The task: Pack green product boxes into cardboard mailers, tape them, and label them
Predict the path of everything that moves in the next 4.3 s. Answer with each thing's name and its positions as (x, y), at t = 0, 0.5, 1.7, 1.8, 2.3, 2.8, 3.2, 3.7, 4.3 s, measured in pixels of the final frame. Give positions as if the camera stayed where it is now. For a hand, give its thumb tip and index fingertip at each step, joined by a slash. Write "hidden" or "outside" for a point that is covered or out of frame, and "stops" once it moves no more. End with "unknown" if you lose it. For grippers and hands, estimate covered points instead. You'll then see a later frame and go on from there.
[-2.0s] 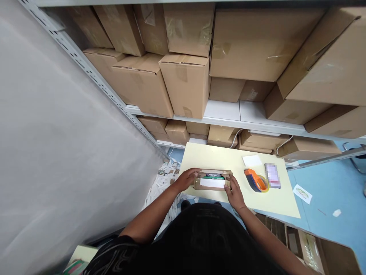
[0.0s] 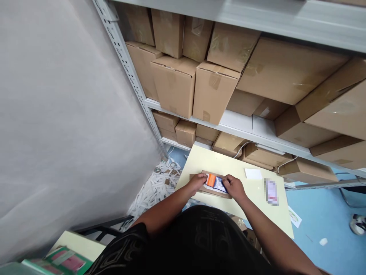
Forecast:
small cardboard mailer box: (216, 186) (215, 186) (217, 184) (218, 184) (220, 184) (218, 183) (220, 184) (218, 180) (225, 179)
orange and blue tape dispenser: (216, 183) (223, 185) (246, 191) (253, 195) (248, 199) (251, 189) (252, 192) (252, 192) (249, 195)
left hand: (209, 179)/(209, 179) (197, 176)/(199, 178) (208, 173)/(209, 167) (208, 172)/(209, 167) (210, 172)/(210, 167) (200, 174)/(201, 169) (207, 189)/(206, 176) (209, 169)/(204, 176) (237, 182)/(236, 182)
right hand: (224, 179)/(223, 182) (224, 181)/(229, 185) (243, 184)/(249, 190) (251, 187)/(256, 194) (243, 189)/(248, 197) (253, 196)/(254, 193) (232, 203)/(233, 190) (233, 178)/(231, 184) (249, 201)/(248, 202)

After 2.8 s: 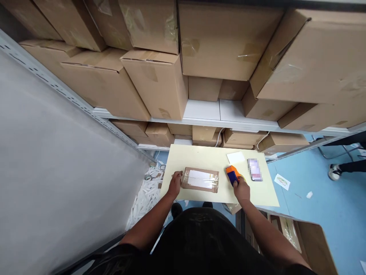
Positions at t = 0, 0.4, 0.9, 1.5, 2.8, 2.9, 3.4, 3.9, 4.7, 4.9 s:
small cardboard mailer box: (201, 180) (202, 180) (200, 177) (203, 175) (197, 173) (198, 175) (196, 180) (199, 175) (201, 170) (202, 173)
orange and blue tape dispenser: (233, 176) (235, 178) (235, 178) (232, 182) (214, 207) (213, 207) (216, 179) (219, 208) (219, 206) (216, 194)
left hand: (180, 176)/(181, 169) (189, 190)/(186, 176) (188, 168)/(185, 175) (215, 175)/(215, 175) (219, 173)/(221, 170) (215, 169)/(214, 164) (196, 202)/(200, 180) (206, 192)/(203, 173) (206, 184)/(202, 167) (208, 189)/(202, 169)
right hand: (237, 182)/(238, 178) (216, 195)/(217, 182) (214, 171)/(214, 176) (233, 188)/(233, 188) (218, 198)/(211, 201) (217, 199)/(211, 201) (216, 171)/(212, 177) (221, 197)/(214, 201) (222, 195)/(215, 198) (223, 189)/(215, 190)

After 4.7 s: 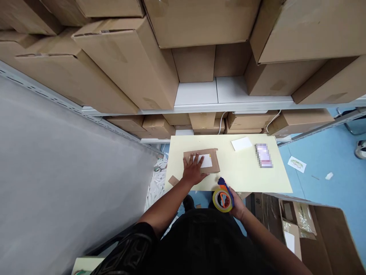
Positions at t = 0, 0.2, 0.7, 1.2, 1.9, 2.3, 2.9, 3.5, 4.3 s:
orange and blue tape dispenser: (223, 196) (220, 184) (221, 169) (220, 188) (231, 181) (235, 178) (242, 175) (215, 92) (215, 90)
right hand: (227, 185)/(219, 188) (227, 179)/(218, 180) (222, 159)/(219, 164) (226, 181)/(219, 182) (225, 170)/(226, 178) unknown

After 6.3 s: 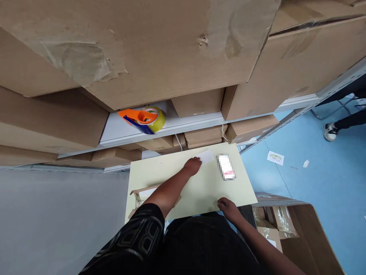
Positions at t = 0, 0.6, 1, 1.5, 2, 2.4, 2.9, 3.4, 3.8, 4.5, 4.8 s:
white adhesive label: (205, 157) (204, 158) (205, 155) (217, 153) (228, 159) (217, 169) (162, 192) (112, 232) (115, 237) (133, 224) (126, 238)
left hand: (197, 166)/(199, 166) (194, 165)/(196, 165) (196, 159)/(198, 160) (209, 155)/(209, 146) (208, 161)/(210, 153) (203, 161)/(206, 169) (141, 207)/(148, 210) (68, 265)/(88, 255) (73, 263)/(89, 257) (104, 246)/(110, 245) (114, 242)/(119, 241)
right hand: (219, 204)/(217, 205) (216, 198)/(215, 199) (213, 178)/(213, 175) (224, 148)/(223, 151) (235, 157)/(238, 160) (228, 165)/(230, 167) (155, 203)/(161, 197) (94, 251)/(109, 234) (96, 256)/(112, 238) (133, 225)/(146, 220) (113, 244)/(122, 238)

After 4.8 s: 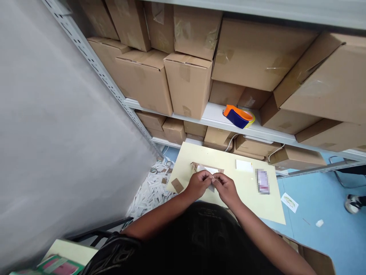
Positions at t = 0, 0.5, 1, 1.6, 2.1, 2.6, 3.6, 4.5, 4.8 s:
small cardboard mailer box: (208, 173) (208, 173) (208, 173) (207, 175) (205, 175) (218, 171) outside (325, 269) (325, 269)
white adhesive label: (212, 182) (205, 178) (220, 161) (207, 174) (204, 174) (215, 170) outside (325, 269) (325, 269)
left hand: (212, 178)/(211, 180) (168, 186)/(169, 188) (167, 173)/(169, 175) (200, 173)/(197, 176) (196, 173)/(192, 170) (212, 174)/(207, 167) outside/(337, 269) (257, 215)/(253, 214) (236, 198)/(233, 198)
right hand: (213, 179)/(211, 180) (216, 171)/(214, 176) (224, 172)/(224, 173) (214, 180)/(212, 181) (223, 178)/(224, 174) (240, 174)/(239, 177) outside (291, 237)/(288, 234) (274, 202)/(272, 197)

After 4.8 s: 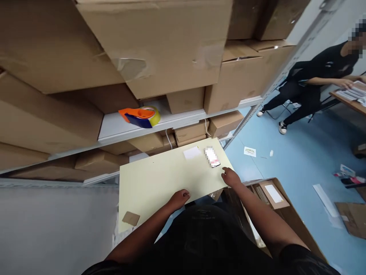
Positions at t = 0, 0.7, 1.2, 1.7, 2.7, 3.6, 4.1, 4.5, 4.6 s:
green product box: hidden hidden outside outside outside hidden outside (147, 254) (152, 252)
left hand: (190, 195)/(190, 196) (194, 206)/(194, 206) (186, 260)/(186, 255) outside outside unknown
right hand: (223, 174)/(222, 169) (221, 163)/(218, 160) (202, 191)/(200, 186) outside outside unknown

